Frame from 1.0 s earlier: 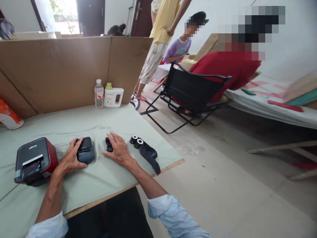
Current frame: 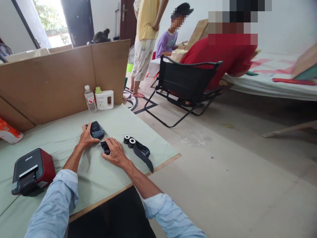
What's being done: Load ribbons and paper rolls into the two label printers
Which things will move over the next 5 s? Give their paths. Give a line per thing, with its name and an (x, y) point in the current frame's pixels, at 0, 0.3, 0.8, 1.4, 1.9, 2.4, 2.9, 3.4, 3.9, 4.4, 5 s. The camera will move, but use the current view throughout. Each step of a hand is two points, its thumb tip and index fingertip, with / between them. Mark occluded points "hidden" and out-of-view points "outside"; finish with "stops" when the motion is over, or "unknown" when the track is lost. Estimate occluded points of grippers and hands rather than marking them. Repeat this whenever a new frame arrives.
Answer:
red and black label printer: (33, 172) (33, 172) (33, 172) (36, 174) (35, 177) (45, 170) (75, 161) (74, 160) (73, 160) stops
black ribbon roll with pale core: (29, 184) (29, 184) (29, 184) (29, 184) (30, 190) (42, 183) (77, 170) stops
small black double-spool ribbon: (105, 147) (106, 146) (106, 148) (111, 149) stops
left hand: (99, 141)/(92, 123) (95, 145)/(91, 131) (46, 182)/(35, 170) (22, 188)/(16, 183) (22, 188)/(23, 179) (45, 184)/(35, 170) (77, 178)/(65, 158) (70, 178)/(67, 166) (70, 177)/(67, 167) stops
right hand: (103, 154)/(103, 139) (102, 151)/(105, 138) (106, 151)/(105, 141) (111, 150)/(112, 144) (61, 184)/(58, 164) (58, 189)/(57, 160) (86, 179)/(85, 153) (89, 170)/(86, 151) (85, 168)/(81, 153) (85, 168)/(81, 153) (84, 169)/(78, 154)

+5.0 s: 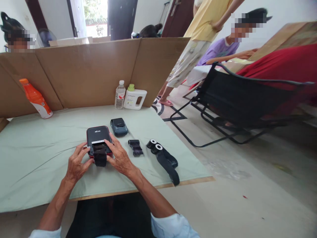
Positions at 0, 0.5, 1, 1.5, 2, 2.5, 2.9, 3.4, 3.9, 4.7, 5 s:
red and black label printer: (100, 143) (99, 144) (99, 144) (99, 144) (97, 141) (99, 136) stops
black ribbon roll with pale core: (100, 154) (100, 154) (100, 155) (100, 155) (99, 151) (96, 139) (95, 133) (144, 120) (162, 136) (158, 135) (153, 135)
left hand: (91, 156)/(91, 150) (92, 157)/(92, 151) (89, 155)/(91, 147) (85, 138)/(90, 134) (90, 137)/(92, 130) (91, 140)/(93, 137) (96, 141)/(97, 138) (134, 123)/(134, 124) (152, 130)/(153, 131) (150, 144)/(157, 138) (142, 141)/(148, 128)
right hand: (105, 155)/(103, 139) (105, 155)/(103, 140) (103, 155)/(102, 137) (106, 150)/(102, 135) (106, 147)/(98, 147) (101, 135)/(96, 138) (94, 127)/(97, 134) (172, 119)/(168, 119) (180, 141)/(176, 143) (175, 167)/(173, 169) (175, 163)/(176, 151)

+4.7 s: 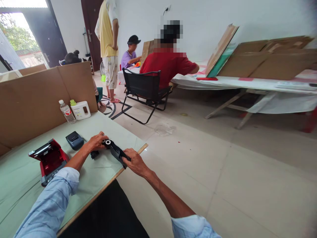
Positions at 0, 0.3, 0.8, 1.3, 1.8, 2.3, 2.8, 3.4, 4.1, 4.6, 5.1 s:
black ribbon roll with loose tail: (103, 145) (103, 145) (103, 145) (104, 141) (102, 149) (98, 157) (82, 176) (58, 174) (59, 174) (58, 174) (61, 175)
left hand: (104, 148)/(108, 141) (99, 149)/(99, 136) (101, 149)/(102, 144) (106, 147)/(108, 144) (101, 151)/(102, 151) (96, 159)/(99, 151) (77, 178)/(81, 174) (51, 177)/(56, 170) (51, 177)/(59, 172) (51, 176)/(57, 173) (53, 176)/(60, 173)
right hand: (123, 157)/(123, 160) (120, 155)/(120, 145) (115, 154)/(113, 146) (112, 156)/(112, 146) (117, 152)/(115, 144) (103, 160)/(99, 150) (83, 173)/(78, 174) (60, 171)/(57, 174) (61, 171)/(59, 173) stops

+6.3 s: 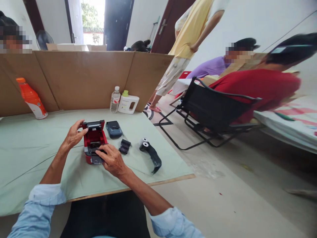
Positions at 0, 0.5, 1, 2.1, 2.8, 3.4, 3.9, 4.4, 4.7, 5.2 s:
red and black label printer: (95, 142) (96, 145) (96, 144) (84, 139) (83, 141) (82, 141) (83, 141) (83, 142) (78, 140) (61, 139)
black ribbon roll with loose tail: (95, 146) (96, 154) (96, 149) (82, 143) (81, 144) (81, 144) (81, 144) (82, 145) (75, 145) (57, 142)
left hand: (87, 129)/(86, 121) (88, 159)/(89, 141) (93, 158)/(89, 142) (82, 152)/(76, 138) (71, 170)/(66, 155) (63, 162)/(57, 145) (81, 153)/(76, 137) (82, 154)/(76, 138) (77, 153)/(69, 135) (58, 150)/(51, 130)
right hand: (102, 156)/(94, 153) (102, 159)/(95, 155) (101, 159)/(102, 140) (88, 154)/(94, 133) (88, 159)/(93, 139) (97, 161)/(100, 142) (88, 153)/(92, 136) (88, 155)/(93, 137) (81, 153)/(86, 134) (72, 151)/(73, 136)

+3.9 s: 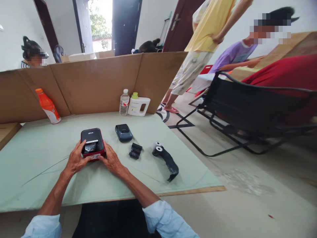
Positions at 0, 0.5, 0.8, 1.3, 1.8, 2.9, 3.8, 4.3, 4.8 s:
small blue-gray label printer: (124, 133) (124, 133) (124, 133) (124, 133) (124, 133) (106, 144) stops
red and black label printer: (93, 144) (93, 145) (88, 144) (72, 142) stops
black ribbon roll with loose tail: (91, 147) (91, 148) (85, 148) (68, 145) stops
left hand: (91, 156)/(86, 140) (92, 157)/(87, 141) (88, 155)/(80, 138) (70, 152)/(64, 133) (112, 148)/(114, 137) (103, 154)/(101, 136) (103, 153)/(99, 142) (104, 153)/(100, 143) (104, 154)/(100, 144)
right hand: (97, 156)/(101, 140) (98, 158)/(103, 140) (91, 156)/(95, 138) (82, 153)/(83, 139) (128, 152)/(128, 146) (106, 152)/(109, 142) (108, 155)/(111, 141) stops

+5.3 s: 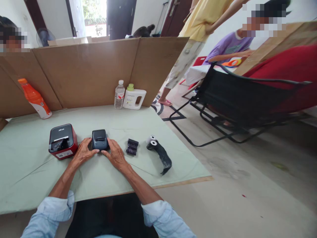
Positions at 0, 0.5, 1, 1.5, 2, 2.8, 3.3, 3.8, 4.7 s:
left hand: (98, 150)/(95, 139) (94, 143)/(94, 137) (91, 138)/(93, 132) (92, 139)/(93, 130) (92, 140)/(93, 129) (92, 138)/(95, 129) (93, 139)/(96, 130) (95, 136)/(95, 128) (93, 128)/(95, 125)
right hand: (102, 151)/(105, 137) (103, 150)/(105, 137) (100, 151)/(103, 134) (100, 151)/(103, 134) (100, 151)/(103, 134) (100, 151)/(104, 133) (100, 150)/(104, 133) (101, 150)/(104, 132) (101, 137)/(99, 139)

